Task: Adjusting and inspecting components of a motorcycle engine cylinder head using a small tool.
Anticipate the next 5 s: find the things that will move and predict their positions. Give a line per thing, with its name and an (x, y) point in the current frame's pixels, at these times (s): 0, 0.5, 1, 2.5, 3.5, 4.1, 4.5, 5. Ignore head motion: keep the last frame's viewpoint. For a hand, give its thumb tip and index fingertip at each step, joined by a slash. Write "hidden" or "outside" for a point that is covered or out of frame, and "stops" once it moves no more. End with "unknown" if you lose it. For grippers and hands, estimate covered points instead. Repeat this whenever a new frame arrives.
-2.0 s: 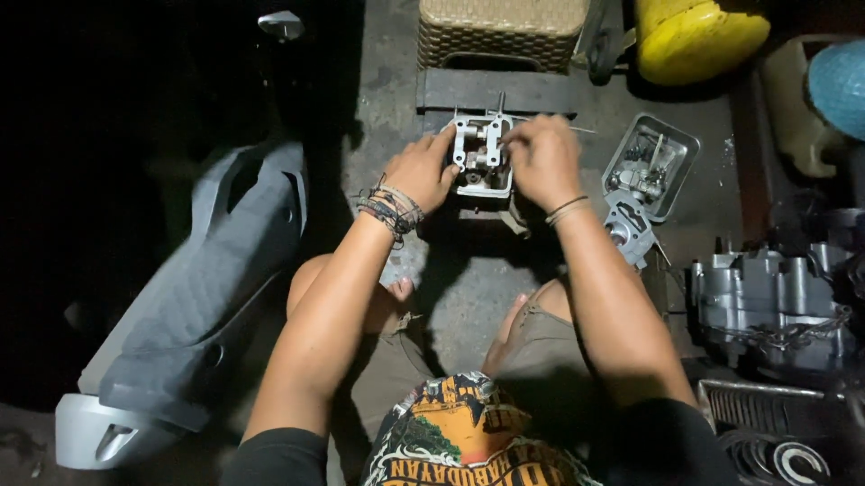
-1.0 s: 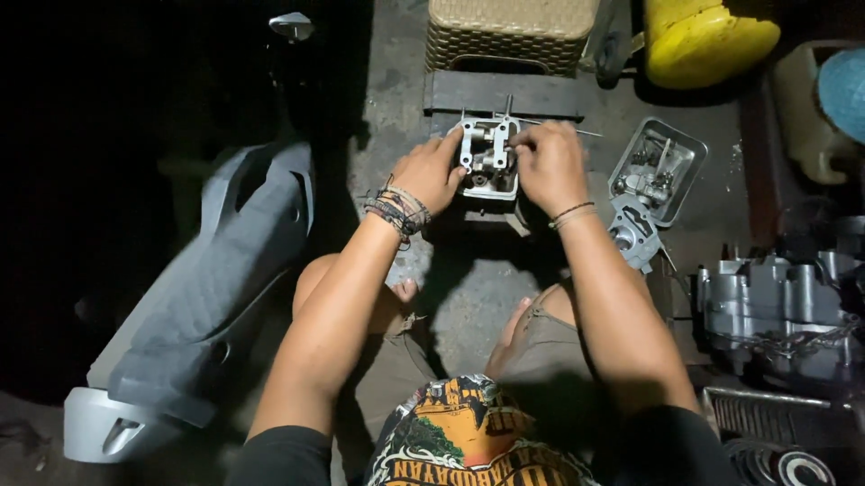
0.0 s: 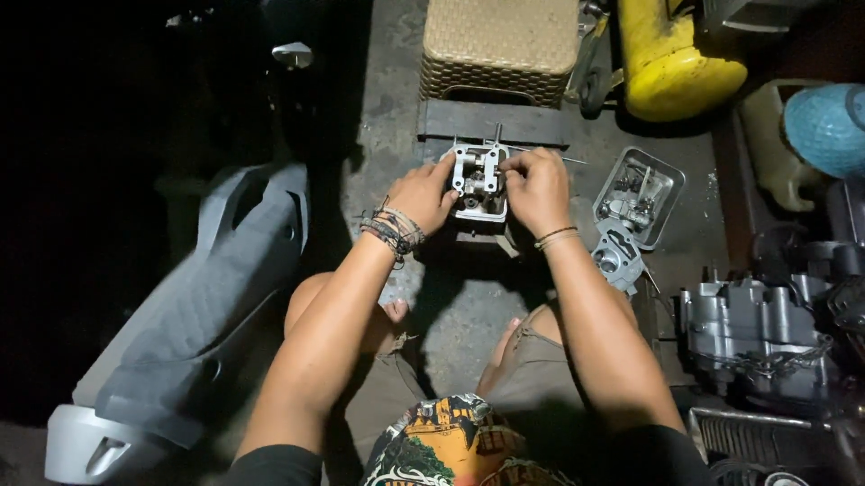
right hand: (510, 177)/(506, 173) (511, 174)/(508, 172) (515, 171)/(511, 169) (520, 160)/(516, 159) (514, 169)/(515, 168) (499, 189)/(497, 184) (510, 180)/(507, 177) (509, 180)/(505, 178)

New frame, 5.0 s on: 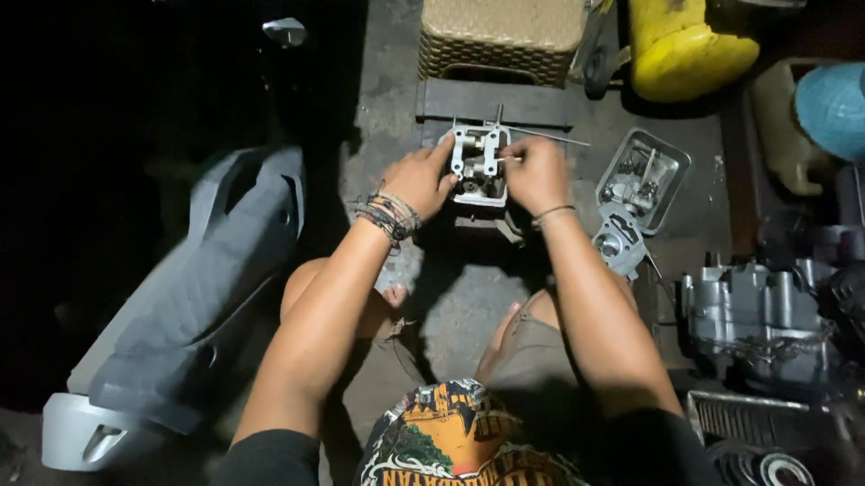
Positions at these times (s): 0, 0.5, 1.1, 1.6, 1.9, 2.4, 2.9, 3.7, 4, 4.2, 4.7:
right hand: (511, 161)/(506, 159) (509, 157)/(504, 155) (503, 165)/(500, 163) (503, 165)/(503, 163) (513, 156)/(508, 153) (512, 153)/(509, 151) (503, 151)/(509, 156) (517, 143)/(520, 148) (511, 147)/(514, 151) (515, 142)/(519, 146) (510, 152)/(515, 156)

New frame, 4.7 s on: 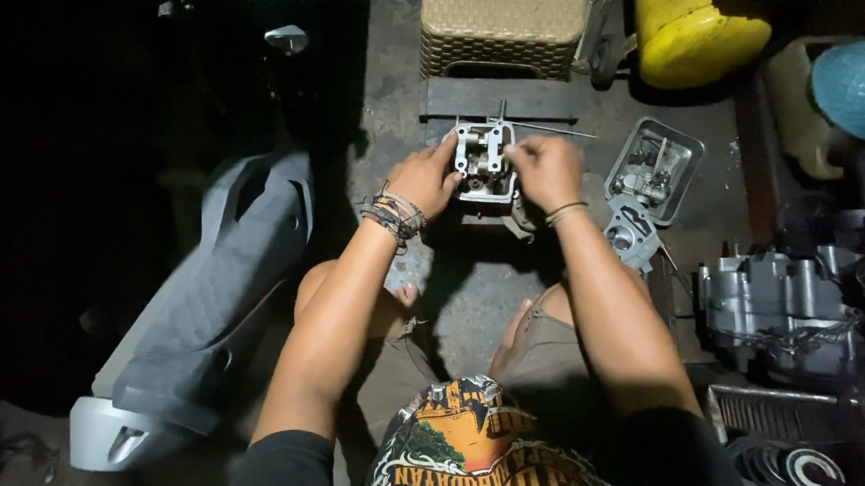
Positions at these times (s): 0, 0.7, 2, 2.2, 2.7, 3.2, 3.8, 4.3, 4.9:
right hand: (511, 152)/(516, 156) (508, 152)/(512, 159) (511, 152)/(524, 162) (508, 151)/(526, 159) (502, 153)/(521, 158) (510, 151)/(528, 156) (522, 142)/(536, 154) (515, 140)/(526, 148) (508, 152)/(524, 161)

